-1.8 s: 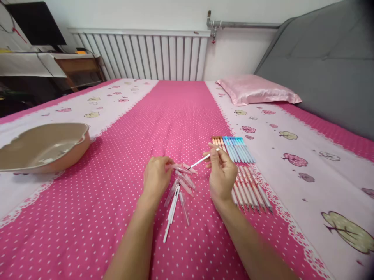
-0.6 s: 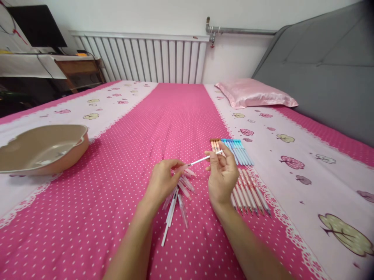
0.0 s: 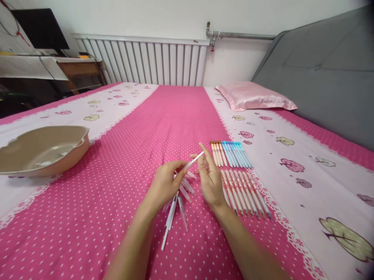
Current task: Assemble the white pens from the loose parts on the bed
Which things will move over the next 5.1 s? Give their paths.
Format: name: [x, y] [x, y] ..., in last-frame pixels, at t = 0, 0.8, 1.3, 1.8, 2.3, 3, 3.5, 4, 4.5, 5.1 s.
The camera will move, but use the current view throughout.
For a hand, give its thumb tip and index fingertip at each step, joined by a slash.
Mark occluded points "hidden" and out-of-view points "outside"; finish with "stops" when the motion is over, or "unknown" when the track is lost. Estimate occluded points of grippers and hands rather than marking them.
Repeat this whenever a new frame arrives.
white pen refill: [193, 162] [162, 150] [161, 150] [171, 151] [200, 166] [202, 163] [198, 163] stops
translucent pen tip section: [185, 170] [165, 157] [164, 157] [172, 159] [196, 177] [196, 177] [194, 174] stops
translucent pen barrel: hidden hidden hidden [198, 153] [217, 145] [212, 144] [204, 146] stops
left hand: [189, 169]/[194, 167] [172, 157]/[168, 156] [171, 156]/[168, 154] [178, 160]/[178, 158] [202, 182]/[203, 184] [202, 183]/[202, 186] [199, 178]/[201, 180] [198, 178]/[199, 180] [199, 177]/[199, 178] [201, 180]/[198, 181]
right hand: [201, 159]/[199, 144] [189, 179]/[182, 170] [190, 179]/[182, 171] [197, 162]/[195, 157] [211, 152]/[212, 150] [207, 152]/[207, 151] [200, 156]/[199, 152] [199, 156]/[199, 151] [197, 157]/[198, 152] [193, 162]/[198, 153]

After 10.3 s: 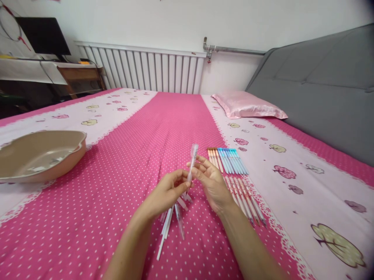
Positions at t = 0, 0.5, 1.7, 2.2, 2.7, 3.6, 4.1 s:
white pen refill: [192, 167] [192, 167] [168, 159] [175, 162] [257, 198] stops
translucent pen tip section: [189, 178] [190, 178] [174, 169] [181, 175] [261, 210] [262, 204] [262, 205]
translucent pen barrel: [194, 153] [195, 154] [161, 148] [168, 146] [253, 186] stops
left hand: [195, 182]/[196, 183] [197, 182]/[201, 181] [182, 170]/[174, 171] [163, 168]/[157, 169] outside/[89, 246] outside/[87, 252] outside/[87, 253]
right hand: [193, 169]/[193, 156] [191, 169]/[190, 158] [176, 186]/[177, 175] [180, 185]/[180, 184] [281, 234]/[268, 222] [277, 223]/[277, 222] [277, 224]/[278, 223]

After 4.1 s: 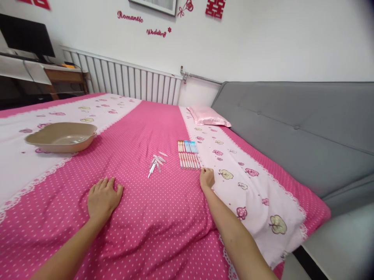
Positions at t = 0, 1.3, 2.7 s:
right hand: [202, 168]/[204, 169] [237, 180]/[240, 178] [247, 186]/[252, 184]

